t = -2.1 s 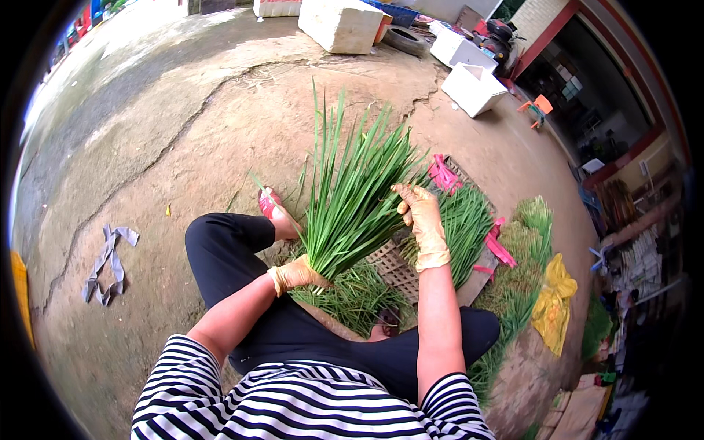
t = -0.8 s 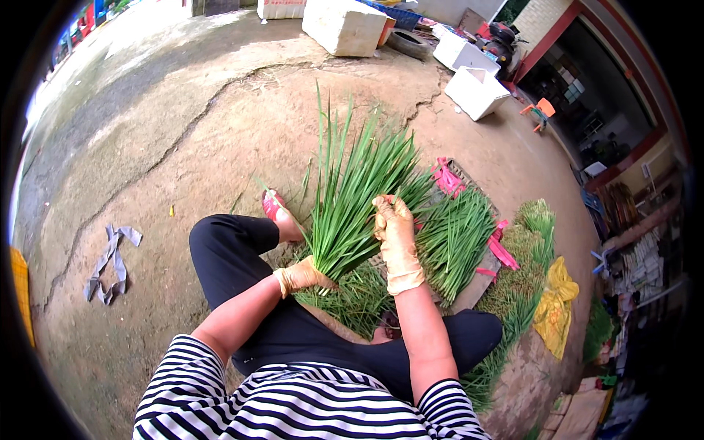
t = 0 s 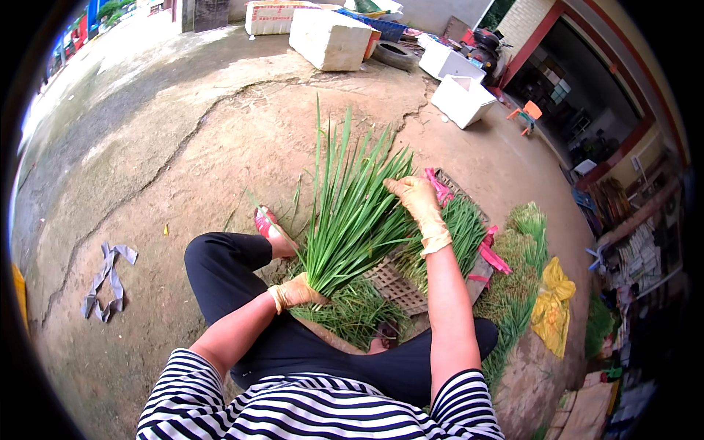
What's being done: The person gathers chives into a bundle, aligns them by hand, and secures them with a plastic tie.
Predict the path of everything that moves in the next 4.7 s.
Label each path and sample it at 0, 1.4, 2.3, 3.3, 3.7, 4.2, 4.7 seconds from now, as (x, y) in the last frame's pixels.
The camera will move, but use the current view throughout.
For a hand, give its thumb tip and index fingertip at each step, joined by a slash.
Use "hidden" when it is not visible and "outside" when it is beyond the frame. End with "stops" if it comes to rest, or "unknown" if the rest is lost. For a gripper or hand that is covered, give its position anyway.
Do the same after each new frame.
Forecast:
bunch of green chives: (345, 218) (336, 214) (340, 210) (326, 206) (321, 208) (320, 205) (328, 206)
left hand: (331, 303)/(339, 287) (325, 298)/(330, 284) (323, 298)/(328, 283) (322, 289)/(325, 274) (317, 286)/(323, 275) (302, 284)/(312, 279) (302, 294)/(312, 286)
right hand: (392, 181)/(396, 186) (409, 180)/(396, 184) (425, 170)/(418, 168) (399, 199)/(396, 204) (381, 239)/(380, 243) (387, 250)/(385, 241) (396, 189)/(397, 193)

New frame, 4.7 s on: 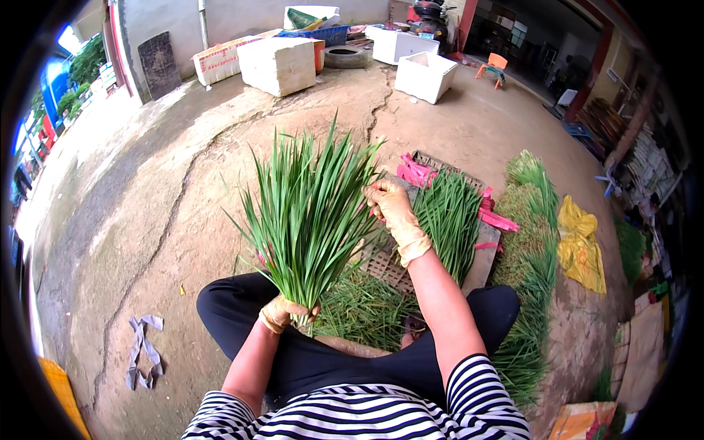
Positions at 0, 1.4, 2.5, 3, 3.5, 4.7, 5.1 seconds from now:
bunch of green chives: (306, 225) (311, 225) (322, 184) (329, 230) (340, 227) (348, 239) (359, 238)
single loose chive leaf: (248, 261) (248, 261) (248, 261) (248, 261) (239, 246) hidden hidden
left hand: (305, 314)/(315, 303) (311, 315)/(319, 306) (262, 208)/(261, 179) (350, 261)/(349, 246) (275, 236)/(271, 241) (330, 255)/(333, 255) (335, 249)/(301, 238)
right hand: (363, 187)/(367, 191) (383, 151)/(375, 155) (285, 196)/(268, 197) (349, 275)/(338, 270) (351, 268)/(334, 268) (352, 271)/(343, 265) (359, 277)/(351, 268)

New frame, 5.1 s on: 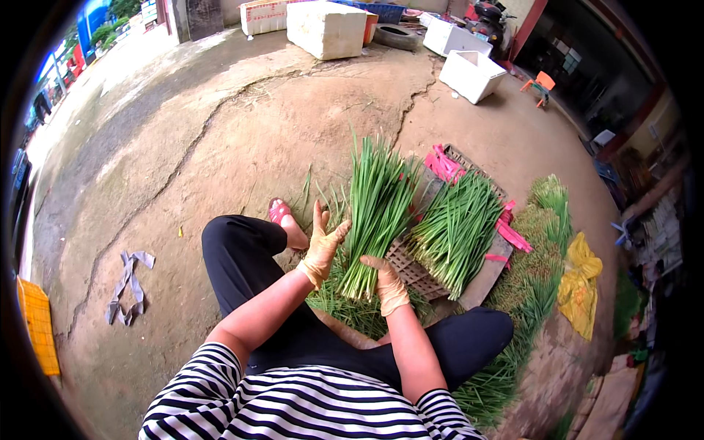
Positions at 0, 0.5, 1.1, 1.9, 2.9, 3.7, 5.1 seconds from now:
bunch of green chives: (375, 218) (353, 216) (359, 210) (371, 214) (370, 208) (381, 213) (374, 214)
left hand: (348, 223)/(314, 204) (358, 228)/(362, 223) (372, 238)/(381, 230) (381, 247)/(383, 237) (375, 238)/(376, 224) (383, 247)/(380, 233) (384, 238)/(393, 225)
right hand: (365, 258)/(359, 246) (349, 274)/(346, 262) (355, 283)/(345, 271) (396, 211)/(401, 205) (407, 220)/(409, 210) (410, 192)/(412, 193) (369, 278)/(359, 252)

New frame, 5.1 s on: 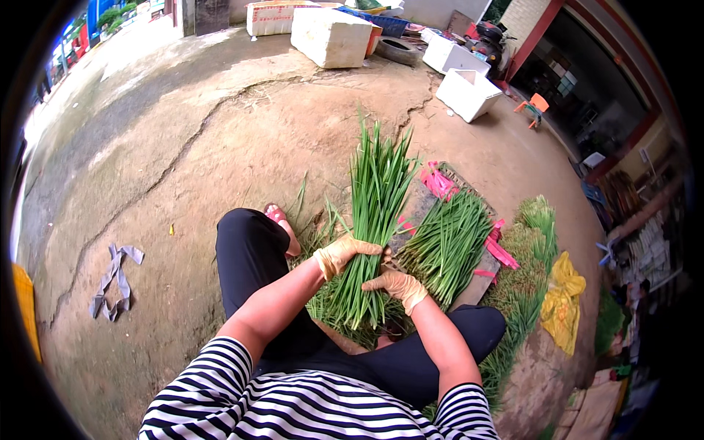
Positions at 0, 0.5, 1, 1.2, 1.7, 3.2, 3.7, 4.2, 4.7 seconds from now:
bunch of green chives: (372, 225) (373, 226) (376, 231) (399, 212) (446, 237) (440, 239) (441, 238) (440, 235) (446, 234)
pink plastic tie strip: (406, 225) (406, 225) (406, 225) (406, 225) (406, 225) (407, 202) (409, 199) (409, 199) (411, 210)
left hand: (381, 250)/(389, 237) (379, 259)/(382, 245) (373, 268)/(377, 250) (410, 226)/(412, 221) (461, 241)/(453, 232) (450, 239)/(425, 212) (449, 233)/(423, 216) (446, 247)/(426, 220) (400, 208)/(405, 205)
right hand: (364, 287)/(354, 262) (422, 210)/(422, 200) (458, 225)/(452, 228) (496, 276)/(491, 271) (466, 284)/(471, 283) (464, 308)/(465, 308) (384, 326)/(372, 312) (361, 280)/(355, 270) (391, 252)/(402, 249)

